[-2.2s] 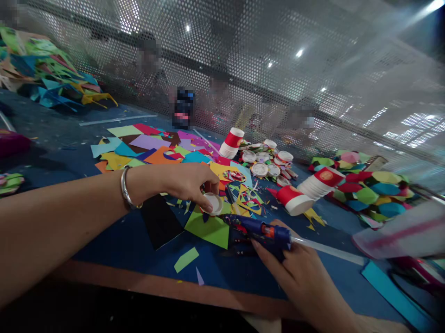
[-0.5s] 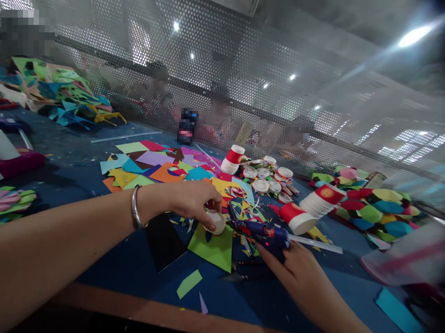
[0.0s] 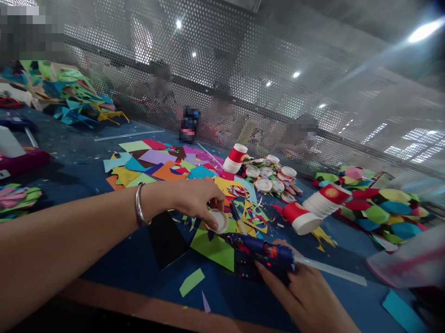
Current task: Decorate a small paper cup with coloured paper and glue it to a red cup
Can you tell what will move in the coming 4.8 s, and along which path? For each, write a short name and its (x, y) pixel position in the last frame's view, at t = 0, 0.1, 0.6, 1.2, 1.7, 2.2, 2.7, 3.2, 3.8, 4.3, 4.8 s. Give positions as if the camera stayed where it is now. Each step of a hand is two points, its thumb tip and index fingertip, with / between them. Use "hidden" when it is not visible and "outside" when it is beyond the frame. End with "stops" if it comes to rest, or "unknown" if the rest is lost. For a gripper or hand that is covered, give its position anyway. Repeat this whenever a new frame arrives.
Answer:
small white paper cup base: (218, 221) (218, 221) (218, 222) (218, 221) (218, 219) (239, 211) (247, 207) (249, 206) (250, 211) (235, 186) (228, 175)
lime green paper sheet: (213, 247) (213, 247) (213, 247) (213, 247) (213, 247) (236, 233) (242, 224) (239, 224) (237, 228) (227, 199) (223, 189)
blue hot glue gun: (264, 252) (262, 251) (344, 273) (326, 239) (320, 243) hidden hidden hidden hidden hidden (317, 241)
dark-handled thread snips: (248, 270) (248, 270) (248, 270) (248, 270) (248, 270) (248, 270) (248, 270) (248, 270) (248, 270) (248, 270) (256, 267)
left hand: (217, 229)/(218, 214) (217, 230)/(218, 215) (217, 230)/(219, 216) (221, 225)/(220, 211) (219, 234)/(224, 212) (232, 224)/(250, 204) (241, 222)/(246, 177) (247, 217)/(239, 209) (248, 218)/(251, 211) (237, 188)/(235, 186) (228, 179)/(225, 177)
right hand: (270, 259)/(257, 265) (268, 259)/(257, 265) (348, 305)/(314, 284) (325, 246)/(323, 240) (326, 254)/(316, 238) (281, 226)/(276, 222) (266, 212)/(263, 215) (266, 209)/(261, 211) (276, 204)/(270, 208) (265, 216)/(263, 223) (251, 259)/(253, 258)

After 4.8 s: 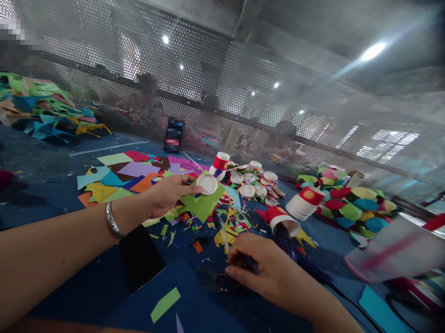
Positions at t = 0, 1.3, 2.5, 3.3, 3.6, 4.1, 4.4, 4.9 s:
small white paper cup base: (207, 185) (217, 194) (225, 217) (226, 220) stops
lime green paper sheet: (202, 199) (208, 210) (213, 227) (211, 232) stops
dark-handled thread snips: (226, 280) (258, 201) (248, 211) (247, 214) stops
left hand: (206, 189)/(205, 187) (215, 196)/(212, 195) (220, 219)/(221, 213) (221, 222)/(223, 217) (220, 223)/(224, 218) (220, 223)/(222, 219) (219, 223)/(221, 220) (219, 224)/(218, 222)
right hand: (229, 271)/(232, 269) (264, 206)/(263, 216) (248, 210)/(243, 218) (249, 211)/(242, 218) (247, 213)/(242, 220) (247, 213)/(242, 221) (246, 213)/(245, 225) (247, 215)/(251, 231)

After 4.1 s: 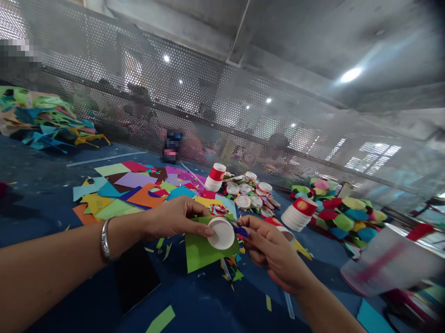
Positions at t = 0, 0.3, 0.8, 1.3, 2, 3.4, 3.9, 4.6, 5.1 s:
small white paper cup base: (220, 233) (221, 233) (222, 234) (222, 233) (220, 224) (221, 238) (225, 225) (220, 220) (222, 218)
lime green paper sheet: (207, 247) (206, 245) (209, 247) (208, 243) (208, 236) (205, 228) (209, 209) (207, 202) (208, 199)
dark-handled thread snips: (241, 228) (241, 227) (242, 229) (241, 226) (242, 222) (238, 224) (241, 218) stops
left hand: (216, 234)/(218, 231) (215, 235)/(218, 232) (216, 236)/(215, 234) (216, 234)/(212, 234) (216, 225)/(211, 222) (218, 232)/(220, 214) (220, 232)/(216, 222) (214, 224)/(212, 218) (214, 223)/(218, 214)
right hand: (242, 225)/(238, 233) (242, 225)/(241, 237) (242, 226)/(246, 243) (241, 224)/(247, 244) (246, 218)/(251, 240) (229, 225)/(231, 231) (235, 217)/(234, 223) (234, 217)/(234, 228) (238, 216)/(240, 231)

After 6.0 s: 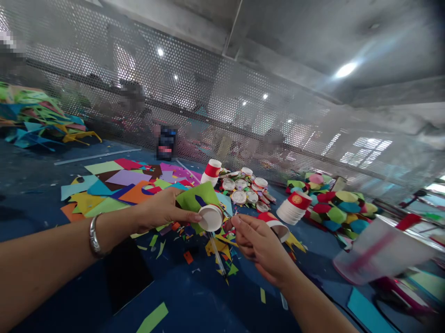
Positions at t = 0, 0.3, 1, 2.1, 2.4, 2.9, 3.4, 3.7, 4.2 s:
small white paper cup base: (210, 218) (212, 224) (211, 225) (208, 224) (208, 225) (206, 227) (209, 224) stops
lime green paper sheet: (198, 199) (200, 203) (204, 203) (209, 200) (210, 201) (210, 202) (214, 199) (216, 199) (218, 199)
left hand: (203, 222)/(202, 215) (204, 226)/(206, 218) (206, 223)/(209, 214) (206, 220)/(210, 210) (206, 220)/(211, 209) (206, 222)/(209, 214) (205, 221)/(205, 217) (205, 219)/(204, 216) (206, 216)/(201, 214)
right hand: (232, 215)/(230, 230) (231, 218)/(236, 236) (232, 219)/(235, 239) stops

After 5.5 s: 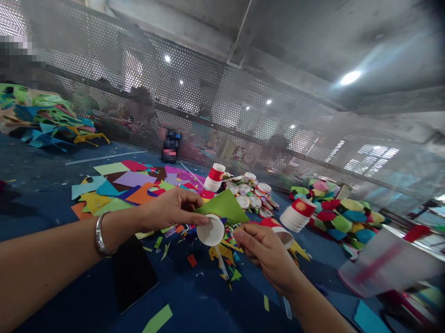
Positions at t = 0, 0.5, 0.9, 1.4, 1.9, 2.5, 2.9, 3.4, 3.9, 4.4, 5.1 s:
lime green paper sheet: (224, 208) (225, 210) (225, 209) (226, 207) (226, 207) (226, 209) (230, 208) (230, 210) (229, 212) (228, 214) (226, 219)
left hand: (211, 222)/(202, 221) (214, 225)/(207, 225) (214, 226)/(208, 224) (212, 233)/(217, 221) (210, 233)/(213, 229) (211, 234)/(211, 233) (212, 222)/(202, 214) (212, 222)/(201, 212) (212, 223)/(201, 214) (211, 224)/(201, 216) (210, 227)/(202, 220)

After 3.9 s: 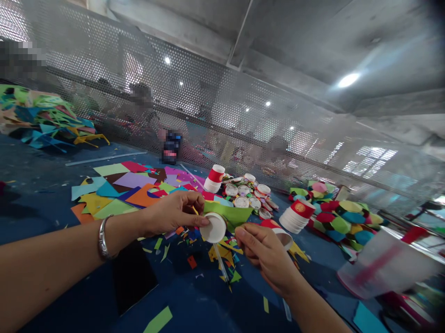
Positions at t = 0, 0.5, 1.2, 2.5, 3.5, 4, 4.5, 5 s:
left hand: (211, 224)/(201, 215) (211, 225)/(201, 217) (210, 229)/(202, 221) (209, 236)/(206, 227) (210, 230)/(208, 221) (211, 228)/(209, 219) (209, 229)/(203, 224) (210, 229)/(203, 223)

